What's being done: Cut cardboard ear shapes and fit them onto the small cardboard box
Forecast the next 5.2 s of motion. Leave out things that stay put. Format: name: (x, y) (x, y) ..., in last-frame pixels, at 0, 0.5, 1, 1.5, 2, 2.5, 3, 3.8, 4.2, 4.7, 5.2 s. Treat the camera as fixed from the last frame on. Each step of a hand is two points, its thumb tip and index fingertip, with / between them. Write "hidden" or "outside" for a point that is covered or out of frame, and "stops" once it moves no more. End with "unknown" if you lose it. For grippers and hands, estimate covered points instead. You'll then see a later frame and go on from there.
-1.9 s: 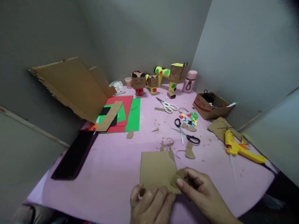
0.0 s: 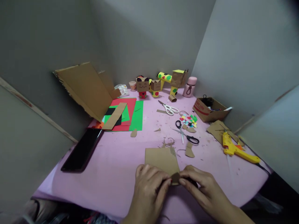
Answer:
small cardboard ear piece: (175, 178) (174, 175) (173, 173) (173, 174) (174, 172) (176, 171) (174, 177) (177, 176) (175, 175) (176, 175) (176, 171)
right hand: (181, 180)/(176, 184) (180, 180)/(175, 179) (177, 180)/(173, 179) (178, 184)/(174, 178) (178, 181)/(174, 175) (182, 178)/(176, 175) (181, 180)/(180, 181) (179, 177)/(175, 174) (177, 175)/(175, 170) (180, 177)/(175, 175) (178, 175)/(174, 175)

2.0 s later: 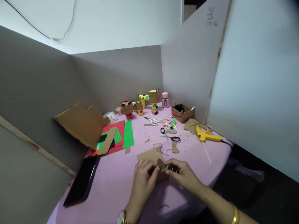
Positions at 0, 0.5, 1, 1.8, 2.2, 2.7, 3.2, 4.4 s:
left hand: (159, 167)/(159, 171) (159, 174)/(161, 170) (160, 172)/(161, 174) (160, 170)/(163, 173) (161, 174)/(163, 170) (160, 174)/(164, 171) (161, 171)/(163, 170) (154, 165)/(156, 168)
right hand: (166, 171)/(162, 168) (166, 166)/(163, 167) (167, 170)/(167, 171) (166, 168)/(163, 168) (165, 168)/(164, 165) (166, 167)/(163, 168) (164, 166)/(163, 168) (202, 134)/(201, 129)

